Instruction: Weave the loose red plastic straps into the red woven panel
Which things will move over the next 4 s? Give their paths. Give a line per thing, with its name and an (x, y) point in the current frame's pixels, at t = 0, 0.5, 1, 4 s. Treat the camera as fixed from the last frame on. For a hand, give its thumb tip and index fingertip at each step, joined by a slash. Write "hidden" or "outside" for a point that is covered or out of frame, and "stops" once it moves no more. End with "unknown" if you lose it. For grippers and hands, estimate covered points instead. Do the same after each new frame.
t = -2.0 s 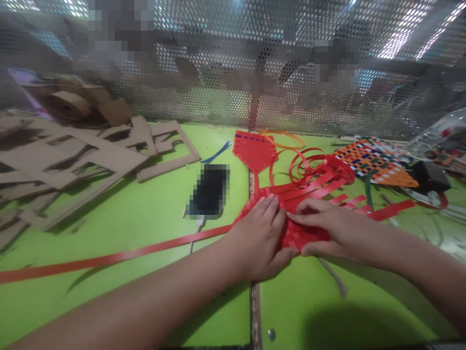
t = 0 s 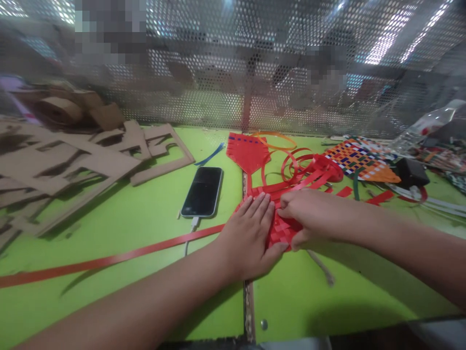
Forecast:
left hand: (289, 245)/(275, 206) (283, 243)/(282, 224) (283, 247)/(284, 231) (287, 244)/(282, 240)
right hand: (293, 245)/(289, 223) (290, 244)/(286, 228) (280, 215)/(275, 209) (278, 170)/(270, 171)

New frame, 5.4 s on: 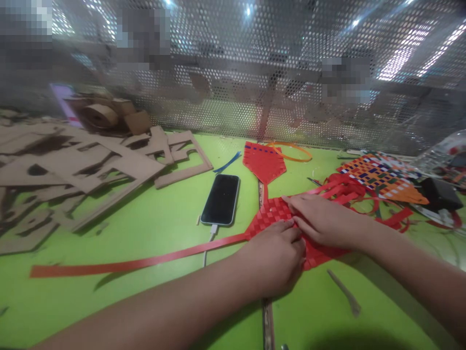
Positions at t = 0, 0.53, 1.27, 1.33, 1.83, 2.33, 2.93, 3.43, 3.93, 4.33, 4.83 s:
loose red plastic strap: hidden (332, 259) (329, 277) (329, 276) (330, 278) (332, 280) (332, 280) (329, 278) stops
left hand: (306, 259)/(302, 251) (306, 260)/(301, 252) (306, 261)/(298, 232) (307, 260)/(300, 231) (308, 261)/(299, 245) (309, 261)/(300, 235) (309, 262)/(301, 237) (308, 261)/(300, 244) (306, 263)/(299, 243) (309, 261)/(302, 240) (309, 262)/(301, 238)
right hand: (295, 217)/(288, 215) (295, 213)/(291, 212) (293, 215)/(284, 207) (293, 216)/(284, 207) (319, 210)/(302, 196) unknown

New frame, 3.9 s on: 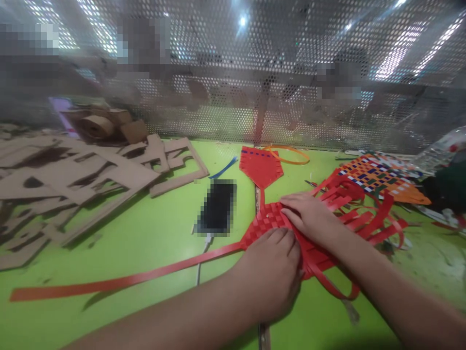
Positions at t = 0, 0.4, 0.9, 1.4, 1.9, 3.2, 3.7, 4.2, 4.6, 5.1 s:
red woven panel: (291, 233) (292, 235) (292, 236) (293, 235) (293, 237) (297, 243) (298, 243) (299, 245) (297, 244) (304, 240)
left hand: (305, 272)/(297, 250) (307, 270)/(300, 247) (308, 270)/(299, 244) (309, 271)/(299, 245) (300, 266)/(298, 249) (296, 235)/(279, 205) (295, 237)/(279, 206) (297, 237)/(280, 207) (298, 236)/(279, 206) (300, 237)/(281, 213)
right hand: (284, 208)/(277, 205) (286, 209)/(278, 208) (283, 209)/(274, 207) (283, 211)/(274, 208) (281, 211)/(274, 212) (290, 223)/(278, 208) (292, 227)/(277, 207) (293, 231)/(283, 231) (299, 237)/(279, 227) (335, 194)/(327, 196)

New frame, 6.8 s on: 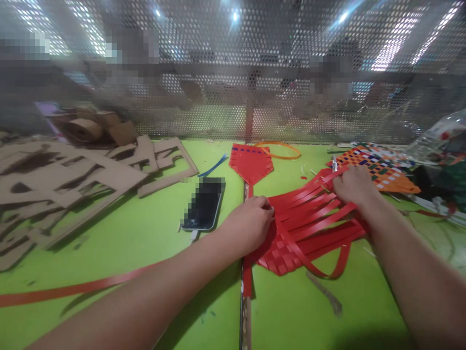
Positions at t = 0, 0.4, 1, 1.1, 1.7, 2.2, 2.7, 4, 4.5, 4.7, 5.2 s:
slim metal utility knife: hidden hidden (356, 139) hidden (269, 200) (287, 198) (293, 200) stops
loose red plastic strap: (319, 273) (318, 268) (318, 269) (320, 270) (313, 271) (315, 271) (316, 271) (317, 271) (319, 270) (326, 262) (320, 268)

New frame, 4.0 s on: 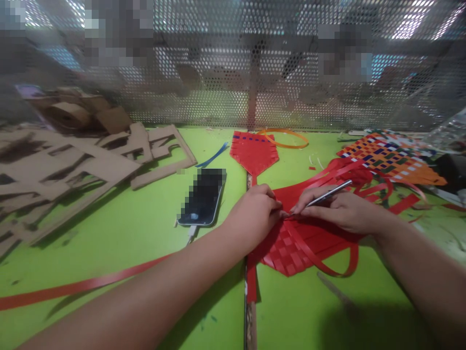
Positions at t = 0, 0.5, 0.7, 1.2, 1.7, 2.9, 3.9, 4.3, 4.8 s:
slim metal utility knife: (322, 197) (326, 197) (326, 195) (324, 197) (333, 198) (327, 197) (330, 196) (327, 197) (325, 197)
loose red plastic strap: (328, 270) (331, 269) (339, 261) (331, 267) stops
right hand: (302, 214)/(295, 216) (306, 213)/(298, 215) (306, 209)/(299, 213) (303, 213)/(295, 214) (312, 212)/(305, 215) (306, 213)/(297, 215) (308, 210)/(302, 213) (306, 212)/(298, 215) (304, 211)/(295, 214)

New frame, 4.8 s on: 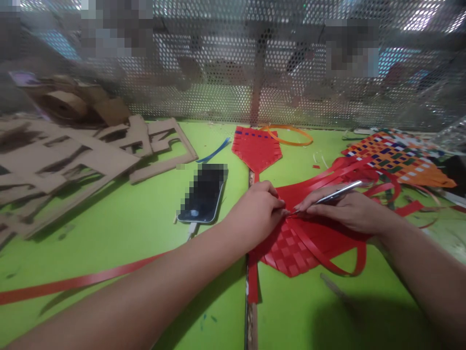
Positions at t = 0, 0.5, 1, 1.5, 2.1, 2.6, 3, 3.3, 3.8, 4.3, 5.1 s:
slim metal utility knife: (331, 196) (334, 195) (334, 195) (331, 195) (306, 196) (299, 190) (299, 190) (299, 190) (298, 190) (333, 166) (335, 206)
left hand: (287, 210)/(287, 211) (287, 211)/(286, 211) (287, 211)/(286, 211) (286, 210)/(286, 212) (286, 210)/(285, 211) (282, 216)/(284, 214) (278, 215)/(282, 214) (279, 216)/(283, 213) (266, 211)/(270, 220) (273, 214)/(273, 217) (275, 208)/(272, 210)
right hand: (308, 211)/(298, 213) (311, 209)/(304, 213) (309, 210)/(303, 213) (306, 210)/(300, 211) (308, 192)/(309, 195) (288, 224)/(302, 236) (288, 224)/(301, 238) (288, 227)/(302, 237) (307, 198)/(309, 199) (315, 181)/(320, 189) (300, 220)/(304, 220)

